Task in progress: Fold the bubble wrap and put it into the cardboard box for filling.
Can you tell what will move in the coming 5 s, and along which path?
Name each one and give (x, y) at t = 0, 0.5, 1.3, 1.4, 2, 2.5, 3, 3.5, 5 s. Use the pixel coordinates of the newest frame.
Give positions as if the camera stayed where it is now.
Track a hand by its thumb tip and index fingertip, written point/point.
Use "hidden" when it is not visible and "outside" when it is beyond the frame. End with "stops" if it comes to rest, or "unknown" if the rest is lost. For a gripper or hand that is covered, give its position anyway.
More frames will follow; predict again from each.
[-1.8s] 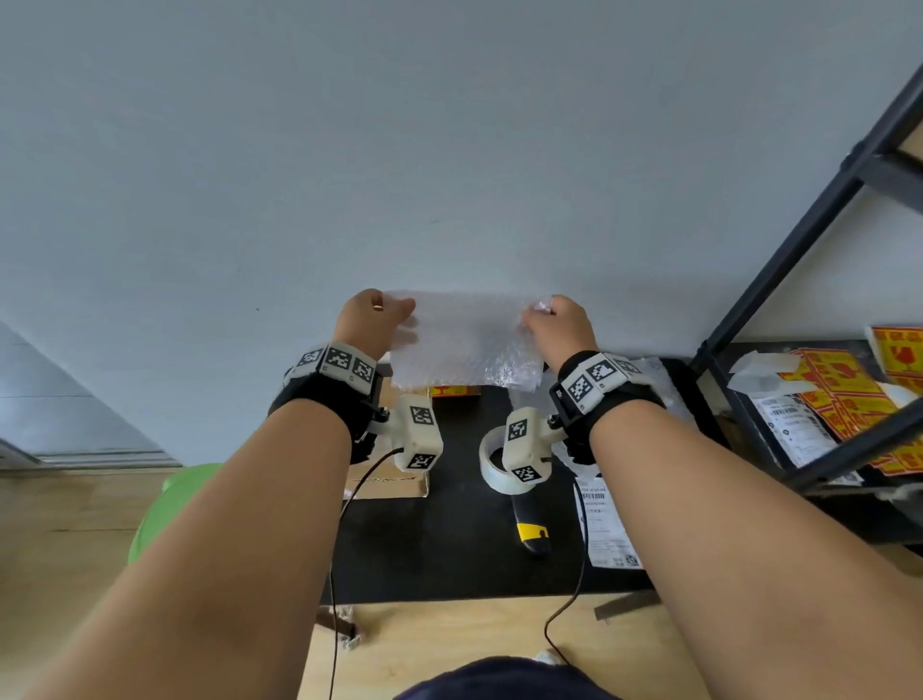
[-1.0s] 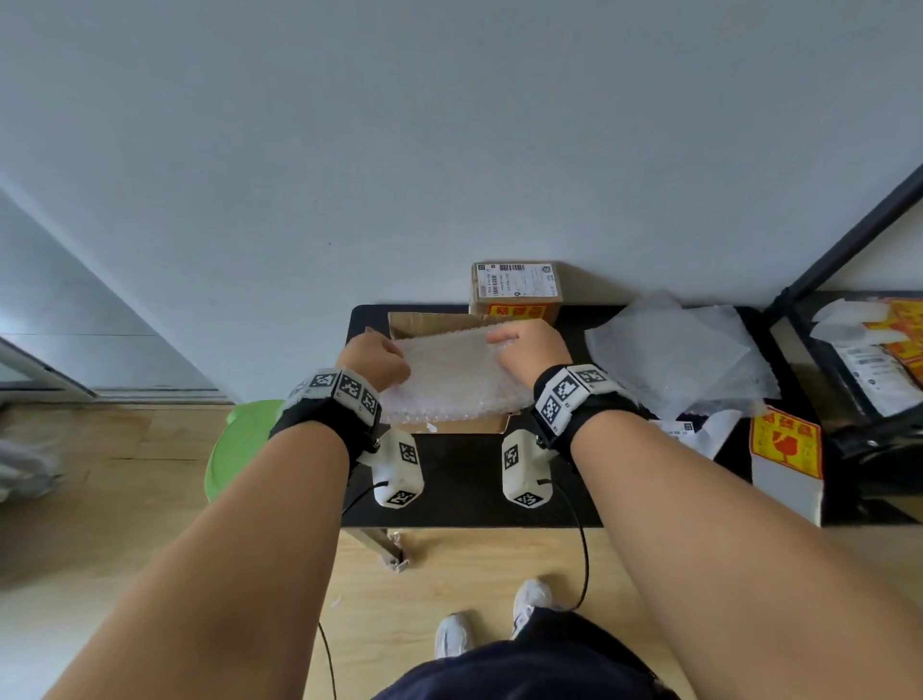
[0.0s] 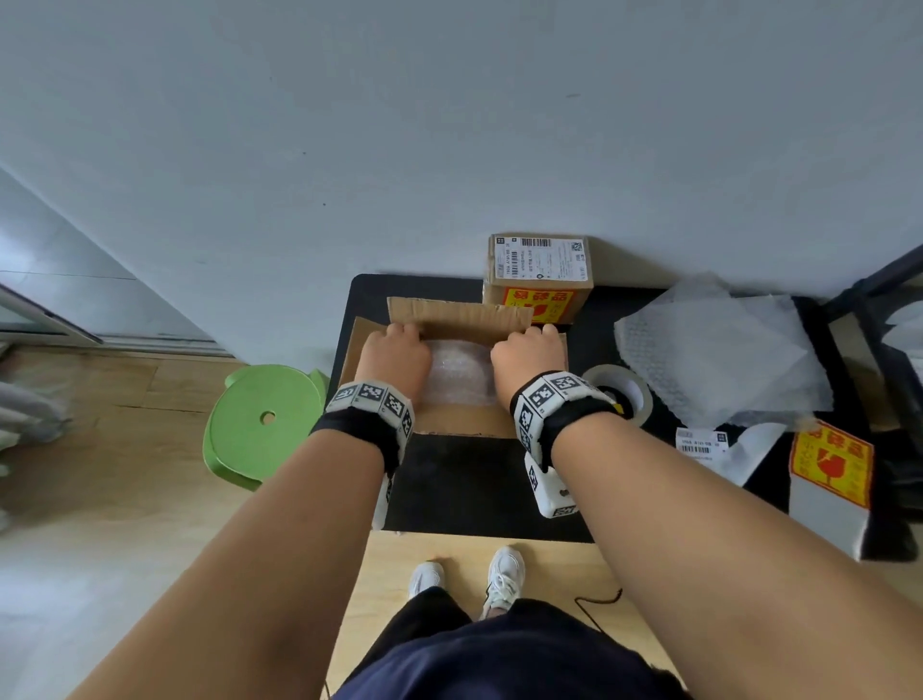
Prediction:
clear bubble wrap sheet: (707, 351) (707, 351) (707, 351) (707, 351) (707, 351) (707, 351) (696, 344) (735, 349) (711, 305)
left hand: (412, 361)/(414, 344) (413, 363)/(416, 356) (418, 363)/(419, 354) (423, 363)/(429, 355) (547, 301)/(563, 287) (652, 335)/(660, 329) (654, 372)/(646, 364) (673, 338)/(649, 326) (695, 295)/(689, 307)
right hand: (499, 371)/(499, 367) (487, 386)/(481, 354) (487, 368)/(481, 364) (488, 351)/(483, 343) (659, 358)/(657, 354) (767, 372)/(764, 361) (755, 381)/(762, 360) (809, 342)/(806, 317) (771, 293)/(788, 282)

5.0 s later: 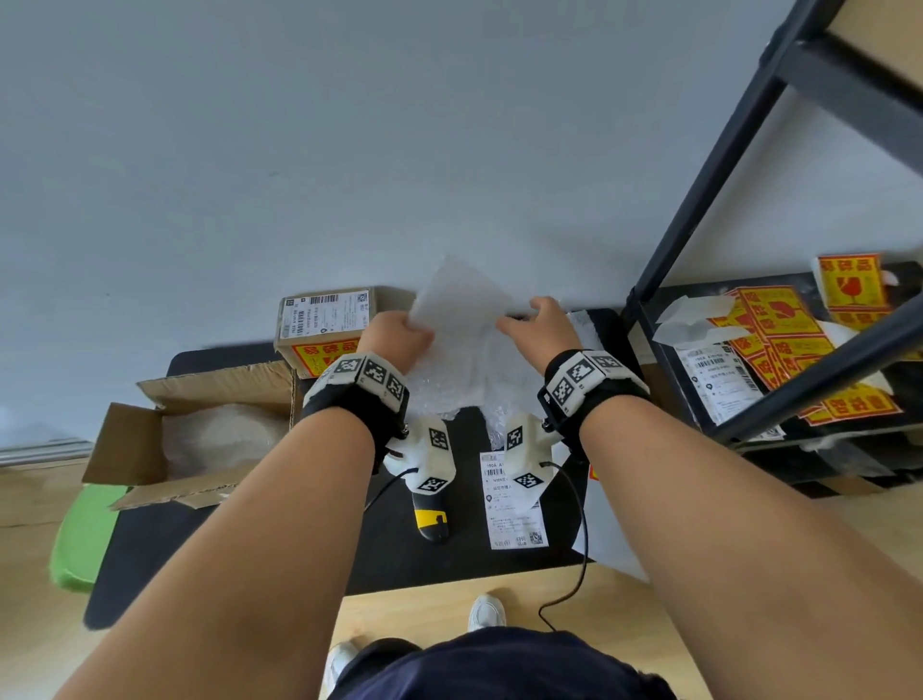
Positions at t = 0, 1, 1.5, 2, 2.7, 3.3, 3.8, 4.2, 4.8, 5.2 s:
clear bubble wrap sheet: (464, 335) (389, 341) (204, 365) (192, 443) (215, 435) (229, 436) stops
left hand: (429, 330)/(425, 342) (335, 317)/(326, 320) (123, 373)/(92, 358) (140, 469)/(153, 446) (190, 454)/(192, 422) (195, 444)/(214, 406) (171, 439)/(183, 434) (182, 436)/(193, 432) (168, 405)/(190, 393) (270, 368)/(291, 353)
right hand: (497, 318)/(527, 304) (442, 348)/(451, 347) (282, 337)/(278, 306) (254, 406)/(251, 388) (251, 448)/(245, 408) (259, 440)/(252, 402) (263, 428)/(267, 414) (261, 420)/(263, 409) (248, 396)/(250, 381) (397, 408)/(407, 384)

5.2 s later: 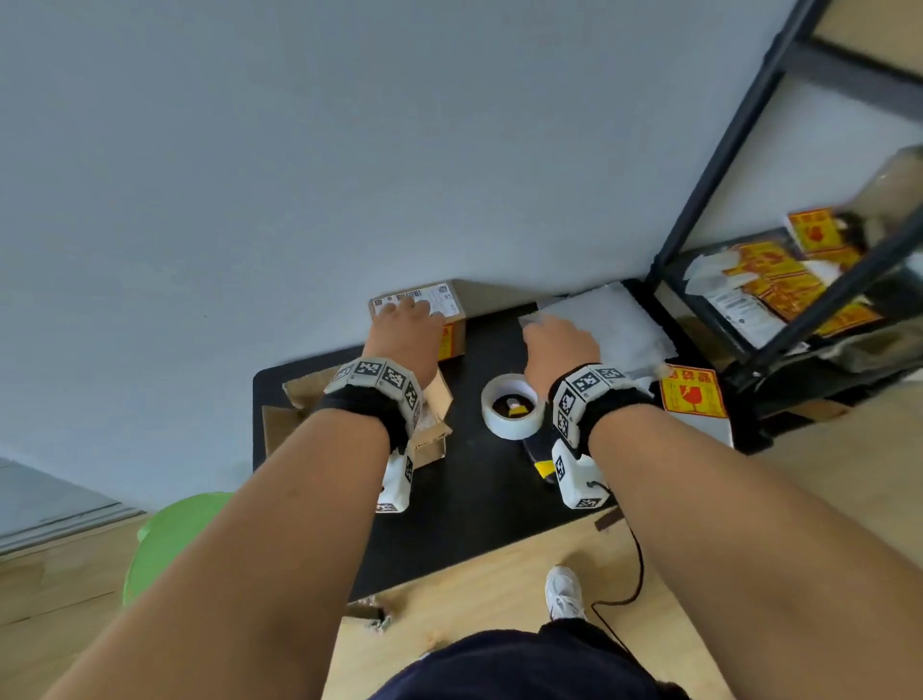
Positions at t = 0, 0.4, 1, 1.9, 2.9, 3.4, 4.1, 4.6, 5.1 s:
clear bubble wrap sheet: (613, 329) (613, 329) (591, 330) (598, 273) (520, 305) (508, 316) (498, 288) (516, 287) (526, 310)
left hand: (422, 343)/(430, 330) (543, 343)/(550, 331) (574, 376)/(579, 367) (550, 259)/(542, 248) (469, 300)/(462, 262) (444, 287)/(449, 295) (476, 286)/(475, 287) (494, 289)/(486, 287) (504, 277)/(496, 295)
right hand: (533, 361)/(531, 343) (636, 352)/(635, 343) (634, 347)/(649, 326) (655, 245)/(661, 245) (590, 276)/(569, 245) (573, 274)/(566, 285) (537, 252)/(557, 251) (553, 291)/(541, 290) (578, 291)/(547, 290)

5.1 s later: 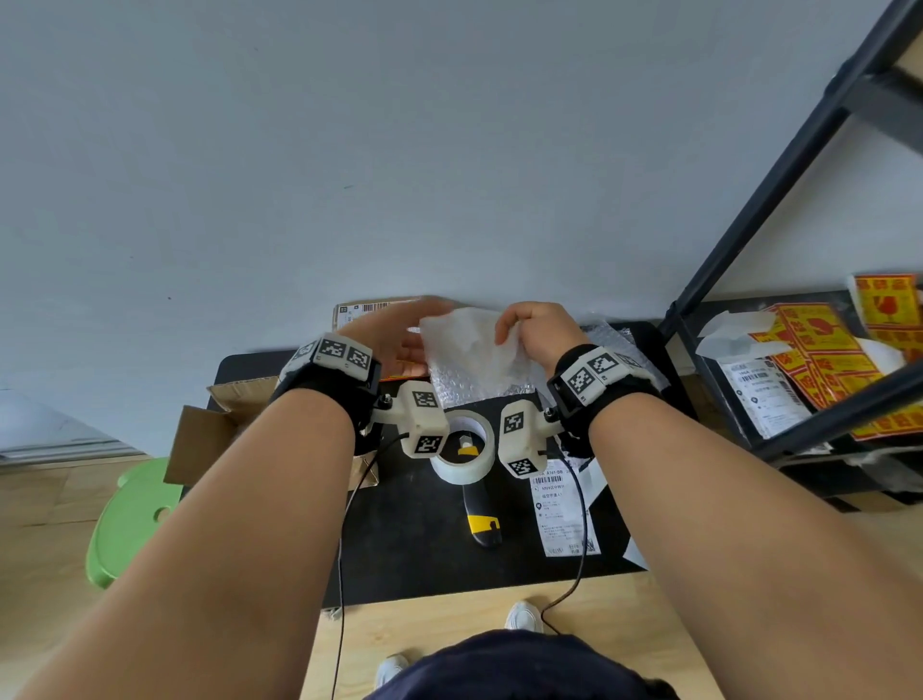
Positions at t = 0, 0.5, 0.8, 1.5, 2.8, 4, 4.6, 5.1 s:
clear bubble wrap sheet: (476, 354) (474, 309) (487, 320) (473, 339) (232, 386) (240, 448) (251, 445) (255, 450)
left hand: (451, 316)/(443, 332) (440, 345)/(442, 333) (461, 355)/(458, 340) (433, 328)/(445, 343) (168, 410)/(160, 387) (181, 446)/(179, 439) (181, 437)/(180, 432) (176, 409)/(190, 383)
right hand: (538, 343)/(496, 338) (519, 277)/(518, 305) (498, 323)/(508, 325) (508, 329)/(478, 325) (240, 390)/(255, 368) (230, 442)/(247, 443) (238, 438)/(257, 440) (284, 402)/(286, 411)

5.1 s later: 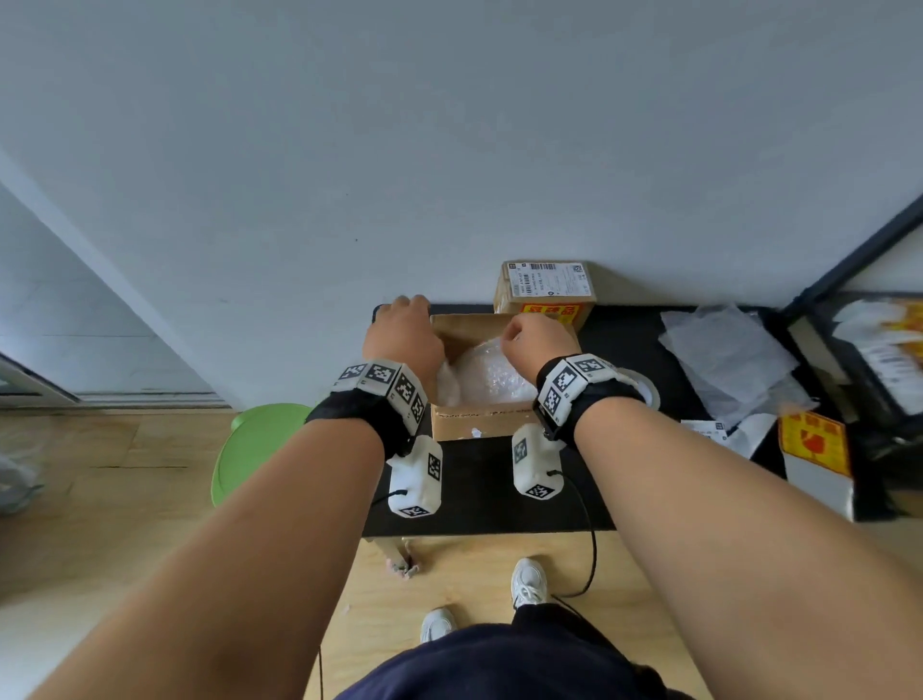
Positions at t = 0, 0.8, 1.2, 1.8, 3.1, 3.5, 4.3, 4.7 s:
clear bubble wrap sheet: (728, 357) (728, 357) (728, 357) (711, 348) (689, 293) (692, 330) (691, 302) (698, 321)
left hand: (423, 330)/(424, 310) (655, 308)/(654, 292) (716, 352)/(713, 337) (707, 382)/(720, 375) (675, 292)/(676, 289) (639, 297)/(646, 287) (721, 302)/(712, 301) (695, 285)/(699, 311)
right hand: (512, 333)/(505, 344) (746, 338)/(734, 335) (792, 369)/(784, 362) (777, 357)/(770, 349) (775, 298)/(768, 288) (802, 299)/(794, 298) (756, 303)/(745, 291) (778, 309)/(764, 304)

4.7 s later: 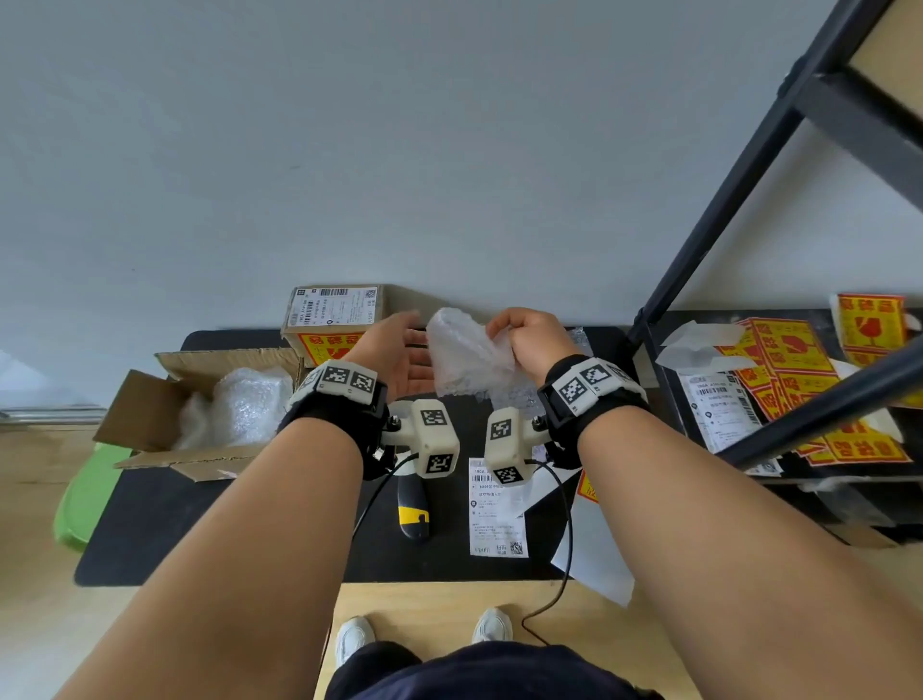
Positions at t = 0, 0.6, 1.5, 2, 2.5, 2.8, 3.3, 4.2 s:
clear bubble wrap sheet: (469, 354) (357, 340) (168, 378) (178, 375) (217, 387) (224, 382) (218, 391) hidden
left hand: (424, 319)/(446, 346) (347, 343)/(351, 327) (204, 328)/(230, 360) (201, 379)/(225, 361) (196, 401)/(223, 396) (205, 429)/(241, 397) (210, 427)/(247, 395) (228, 426)/(264, 393)
right hand: (522, 345)/(488, 341) (379, 331)/(383, 321) (259, 362)/(227, 360) (218, 366)/(239, 343) (271, 388)/(279, 378) (274, 391)/(286, 363) (263, 403)/(280, 394) (281, 395)/(286, 399)

